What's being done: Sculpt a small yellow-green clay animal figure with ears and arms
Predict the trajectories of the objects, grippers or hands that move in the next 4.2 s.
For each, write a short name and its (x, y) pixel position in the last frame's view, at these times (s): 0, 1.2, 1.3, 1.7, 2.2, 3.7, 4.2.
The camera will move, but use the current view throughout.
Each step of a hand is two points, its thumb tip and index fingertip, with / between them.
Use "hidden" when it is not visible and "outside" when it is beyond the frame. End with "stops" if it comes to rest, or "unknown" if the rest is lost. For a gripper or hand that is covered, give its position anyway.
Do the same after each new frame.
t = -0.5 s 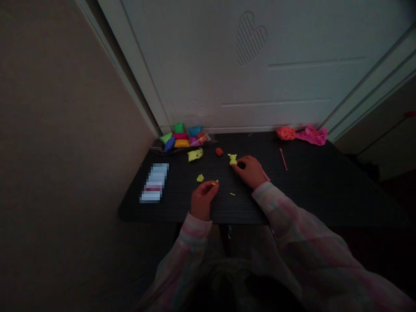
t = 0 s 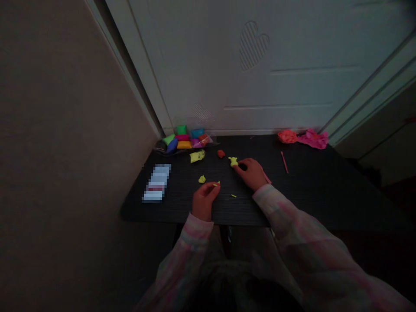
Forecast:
thin yellow-green clay strip: (216, 184) (228, 194) (230, 193) (230, 193) (230, 193) (228, 196) (228, 196)
left hand: (219, 188)/(218, 185) (229, 197)/(230, 192) (227, 195)/(228, 192) (226, 194)/(226, 193) (226, 195)/(227, 192) (226, 199)/(227, 193) (226, 199)/(226, 194)
right hand: (234, 165)/(236, 164) (234, 197)/(229, 195) (233, 197)/(229, 194) (232, 197)/(229, 192) (233, 196)/(231, 194) (231, 198)/(229, 197) (230, 198)/(228, 197)

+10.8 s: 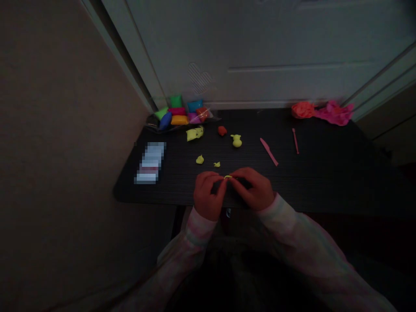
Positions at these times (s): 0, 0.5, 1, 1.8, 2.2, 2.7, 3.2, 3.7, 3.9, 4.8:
thin yellow-green clay strip: (228, 177) (229, 177) (229, 177) (230, 177) (229, 178) (229, 177) (251, 216) (254, 234) (254, 236) (254, 233)
left hand: (224, 182)/(223, 180) (225, 181)/(225, 178) (226, 182)/(226, 178) (225, 179)/(229, 175) (226, 179)/(229, 176) (225, 180)/(229, 177) (243, 223)/(248, 215) (250, 243)/(255, 235) (251, 244)/(256, 237) (249, 239)/(258, 231)
right hand: (232, 180)/(230, 178) (232, 180)/(230, 178) (232, 179)/(230, 178) (233, 180)/(231, 179) (231, 180)/(229, 180) (232, 181)/(231, 179) (251, 221)/(250, 214) (256, 235)/(252, 233) (255, 237)/(253, 238) (255, 235)/(255, 230)

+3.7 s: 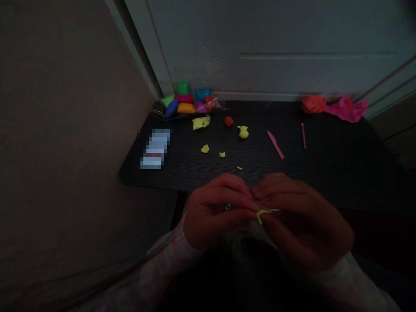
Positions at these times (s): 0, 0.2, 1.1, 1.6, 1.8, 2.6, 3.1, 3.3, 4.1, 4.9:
yellow-green clay figure with ears: (243, 133) (243, 133) (243, 133) (243, 133) (243, 133) (243, 133) (243, 133) (243, 133) (241, 131) (234, 131)
thin yellow-green clay strip: (261, 213) (261, 215) (260, 212) (257, 208) (257, 209) (256, 206) (256, 211) (255, 208) (225, 136) (227, 136)
left hand: (256, 222)/(262, 213) (256, 223)/(263, 214) (255, 219)/(266, 210) (252, 214)/(263, 207) (252, 215)/(261, 206) (253, 218)/(256, 206) (252, 218)/(256, 210) (253, 215)/(255, 206) (224, 135)/(223, 137) (227, 136)/(224, 137)
right hand: (261, 215)/(260, 210) (261, 217)/(261, 214) (260, 216)/(263, 208) (257, 213)/(260, 205) (256, 211)/(260, 205) (258, 212)/(258, 209) (261, 216)/(257, 215) (261, 211)/(255, 212) (240, 133)/(246, 138) (232, 143)/(239, 133)

